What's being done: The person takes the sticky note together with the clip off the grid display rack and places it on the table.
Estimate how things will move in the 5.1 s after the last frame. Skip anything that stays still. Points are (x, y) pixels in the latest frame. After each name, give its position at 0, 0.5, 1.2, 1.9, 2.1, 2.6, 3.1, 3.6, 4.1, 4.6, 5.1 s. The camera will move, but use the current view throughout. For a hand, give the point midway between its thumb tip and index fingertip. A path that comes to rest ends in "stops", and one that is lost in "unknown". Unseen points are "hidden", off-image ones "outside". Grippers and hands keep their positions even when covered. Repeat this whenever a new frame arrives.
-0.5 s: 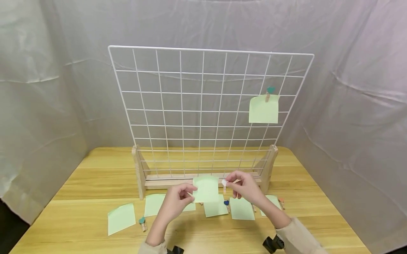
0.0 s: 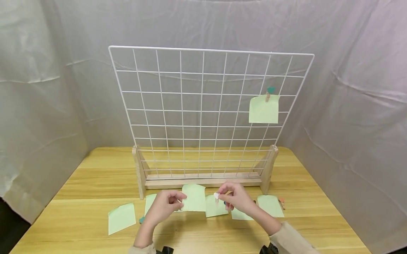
light green sticky note: (193, 198) (187, 210) (181, 229) (181, 231) (182, 232) (185, 231) stops
white heart wooden clip: (217, 198) (209, 212) (204, 226) (206, 230) stops
left hand: (186, 201) (178, 212) (172, 228) (172, 233) (172, 232) (173, 223) (183, 208) (191, 196) (204, 187) (214, 177) (222, 166)
right hand: (218, 196) (211, 208) (206, 222) (207, 226) (208, 226) (211, 220) (218, 206) (224, 193) (234, 173) (243, 155) (253, 134)

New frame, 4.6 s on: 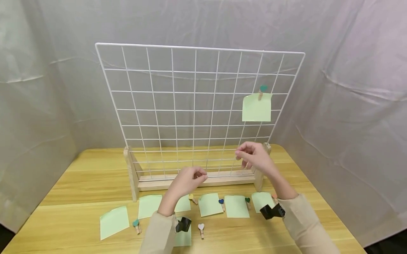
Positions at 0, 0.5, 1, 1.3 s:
left hand: (209, 176) (216, 165) (222, 155) (228, 146)
right hand: (237, 154) (247, 132) (260, 115) (264, 108)

